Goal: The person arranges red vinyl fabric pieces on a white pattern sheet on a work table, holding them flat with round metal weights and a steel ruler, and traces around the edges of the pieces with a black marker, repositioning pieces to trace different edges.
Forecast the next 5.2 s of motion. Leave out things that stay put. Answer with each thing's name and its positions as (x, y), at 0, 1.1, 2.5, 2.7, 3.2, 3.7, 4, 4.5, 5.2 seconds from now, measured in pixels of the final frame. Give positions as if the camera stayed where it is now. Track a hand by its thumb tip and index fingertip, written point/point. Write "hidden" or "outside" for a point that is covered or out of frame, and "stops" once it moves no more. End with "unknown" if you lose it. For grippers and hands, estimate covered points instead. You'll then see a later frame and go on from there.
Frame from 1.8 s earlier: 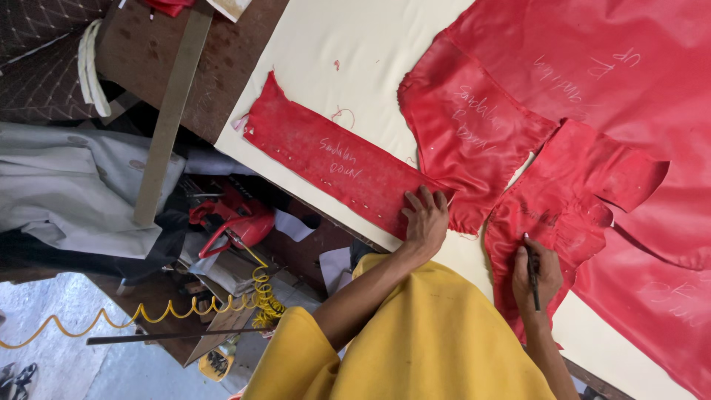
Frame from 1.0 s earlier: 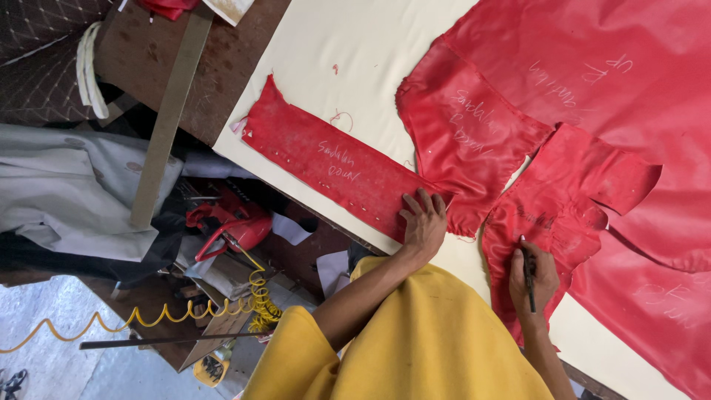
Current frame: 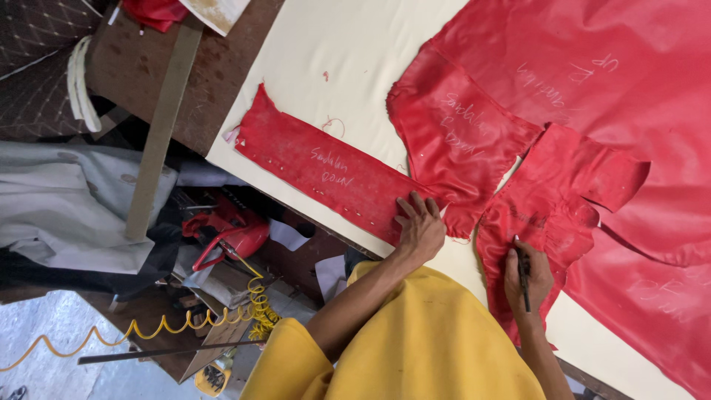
black marking pencil: (523, 276) (495, 252) (493, 249) (500, 255) (472, 240) (460, 239) (456, 242) (423, 234) (319, 164)
left hand: (440, 225)/(425, 199) (435, 203)/(421, 192) (431, 210)/(417, 190) (399, 201)/(391, 188) (377, 186)/(365, 173) (370, 186)/(359, 173) (367, 190)/(355, 177) (356, 186)/(349, 174) (305, 159)/(312, 141)
right hand: (512, 251)/(518, 242) (488, 233)/(492, 226) (485, 230)/(488, 225) (496, 237)/(501, 231) (472, 229)/(479, 219) (461, 228)/(466, 219) (456, 232)/(462, 223) (417, 216)/(420, 211) (314, 152)/(320, 149)

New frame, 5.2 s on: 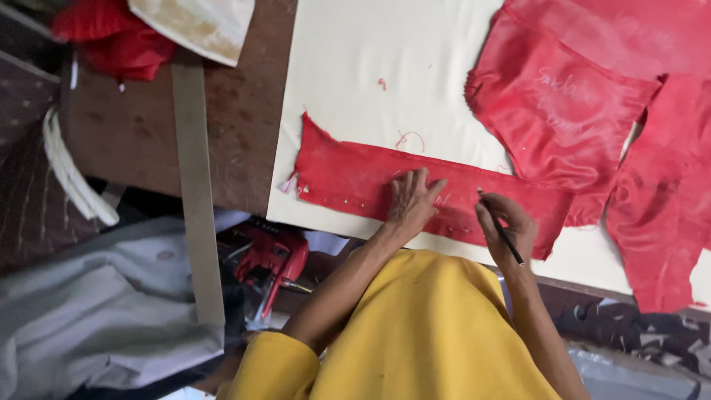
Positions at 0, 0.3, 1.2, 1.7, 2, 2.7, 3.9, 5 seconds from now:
black marking pencil: (501, 228) (490, 222) (477, 195) (481, 187) (478, 190) (514, 193) (604, 235) outside
long red vinyl strip: (428, 191) (428, 191) (428, 191) (428, 191) (428, 191) (428, 191) (548, 181) hidden
curved red vinyl piece: (561, 111) (561, 111) (561, 111) (561, 111) (561, 111) (561, 111) (561, 111) (604, 66)
left hand: (435, 210)/(442, 178) (437, 212)/(447, 170) (428, 196)/(442, 150) (427, 191)/(445, 146) (424, 189)/(443, 145) (415, 176)/(420, 133) (575, 182)/(582, 149) outside
right hand: (480, 208)/(486, 197) (470, 203)/(471, 195) (453, 174)/(458, 171) (458, 167)/(461, 167) (459, 169)/(462, 171) (495, 163)/(485, 156) (565, 203)/(617, 163) outside

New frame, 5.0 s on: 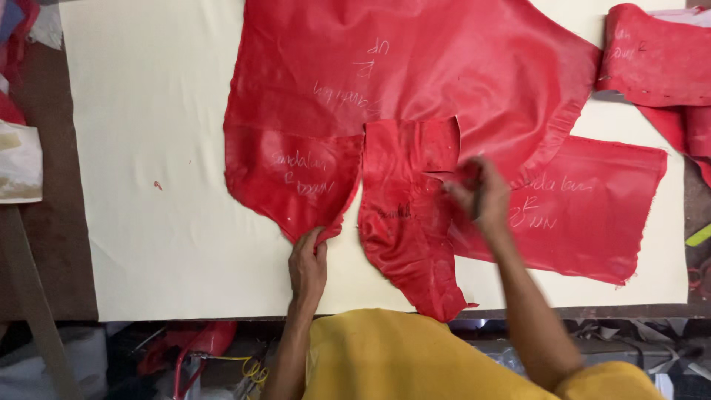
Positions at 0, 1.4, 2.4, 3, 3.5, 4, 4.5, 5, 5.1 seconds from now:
black marking pencil: (478, 194) outside (268, 265) (142, 255) (134, 258) (124, 262) (145, 243) (145, 233) (143, 233)
curved red vinyl piece: (294, 178) outside hidden hidden hidden hidden hidden hidden hidden
irregular notched red vinyl piece: (409, 211) (673, 102) hidden hidden hidden hidden hidden hidden hidden
large red vinyl panel marked UP: (389, 69) (392, 65) (277, 148) (232, 135) (230, 132) (223, 130) (218, 138) stops
left hand: (324, 242)/(321, 227) (380, 127)/(373, 132) (147, 211)/(142, 214) (54, 176)/(54, 180) (81, 210)/(75, 212) (76, 232)/(74, 241) (99, 268)/(95, 277) stops
right hand: (454, 178)/(471, 156) (685, 83)/outside (306, 232)/(299, 215) (210, 219)/(203, 203) (207, 221)/(197, 205) (201, 224)/(188, 210) (209, 209)/(203, 201) (215, 203)/(210, 189) (213, 202)/(209, 189)

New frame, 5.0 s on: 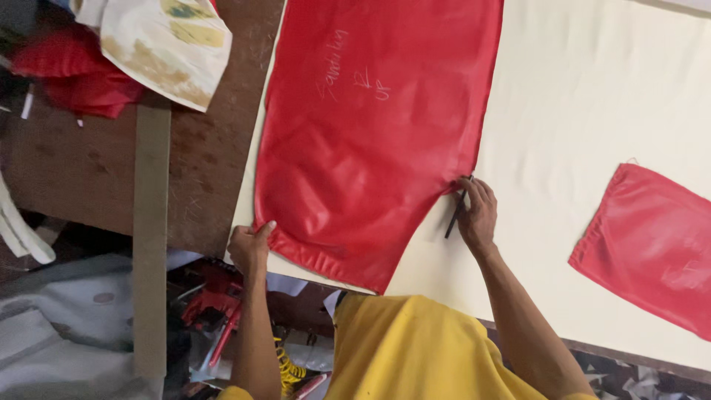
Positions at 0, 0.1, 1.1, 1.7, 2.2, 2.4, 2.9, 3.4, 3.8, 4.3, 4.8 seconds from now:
black marking pencil: (458, 209) (458, 208) (558, 216) (540, 222) stops
left hand: (275, 218)/(255, 231) (275, 218)/(254, 231) (406, 241)/(397, 223) (397, 230)/(394, 215) (399, 237)/(399, 228) (381, 226)/(374, 225) (266, 192)/(254, 199) (255, 193)/(236, 201) (244, 193)/(239, 196) (258, 219)/(250, 219) (257, 203)/(248, 204)
right hand: (454, 192)/(459, 176) (454, 191)/(459, 177) (524, 224)/(540, 227) (405, 195)/(408, 195) (412, 207)/(419, 211) (408, 207)/(415, 211) (404, 210)/(409, 213) (405, 209)/(410, 218) (408, 210)/(413, 219) (415, 210)/(421, 217) (413, 205)/(420, 214)

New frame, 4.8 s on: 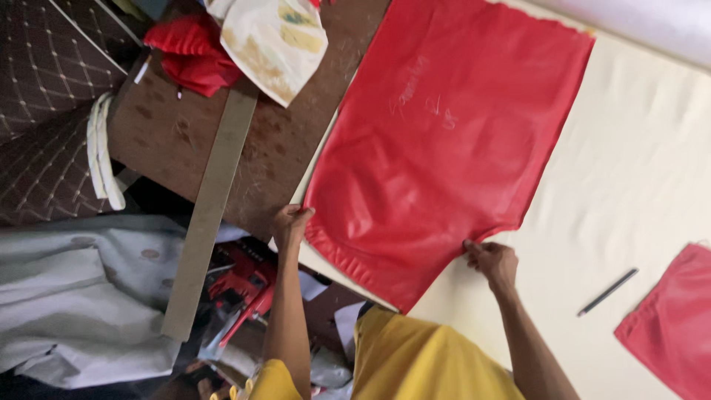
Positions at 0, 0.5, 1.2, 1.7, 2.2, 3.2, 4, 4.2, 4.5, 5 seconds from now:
large red vinyl panel marked UP: (431, 142) (428, 133) (430, 123) (430, 128) (425, 131) (433, 122) (431, 136) (424, 131) (440, 111) (440, 111)
left hand: (313, 203)/(304, 202) (320, 144)/(315, 153) (315, 145)/(310, 151) (314, 145)/(309, 151) (315, 143)/(305, 149) (244, 191)/(233, 188) (331, 132)/(322, 122) (399, 161)/(395, 140) (428, 191)/(430, 160) (438, 189)/(440, 157)

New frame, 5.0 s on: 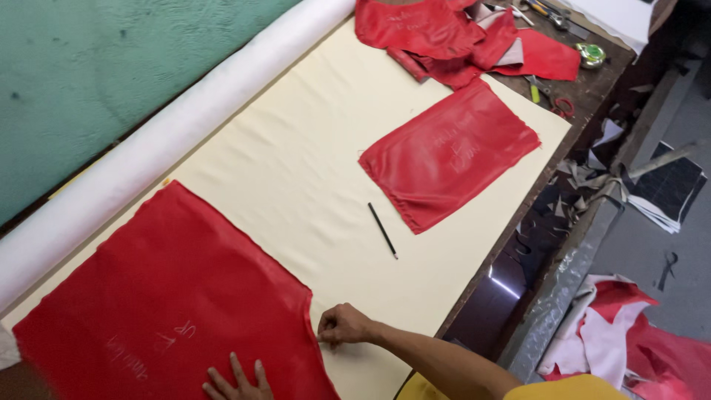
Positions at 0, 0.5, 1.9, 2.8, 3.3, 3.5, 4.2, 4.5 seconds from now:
round metal bearing weights: outside outside outside (501, 6) (504, 20) (508, 82) (489, 144) (455, 166)
flat rectangular steel plate: hidden hidden (564, 21) (561, 37) (565, 12) (539, 9) outside (510, 61)
adjustable wrench with blue and yellow handle: (544, 12) (544, 12) (544, 12) (544, 12) (544, 12) (534, 14) (557, 7) (499, 74)
left hand: (257, 348)/(222, 341) (320, 281)/(301, 277) outside unknown
right hand: (321, 338)/(325, 338) (453, 236)/(446, 232) (565, 31)/(571, 19) (578, 49)/(582, 40) (560, 29)/(572, 27) (543, 23)/(555, 17) (562, 18)/(563, 22) (512, 85)/(513, 90)

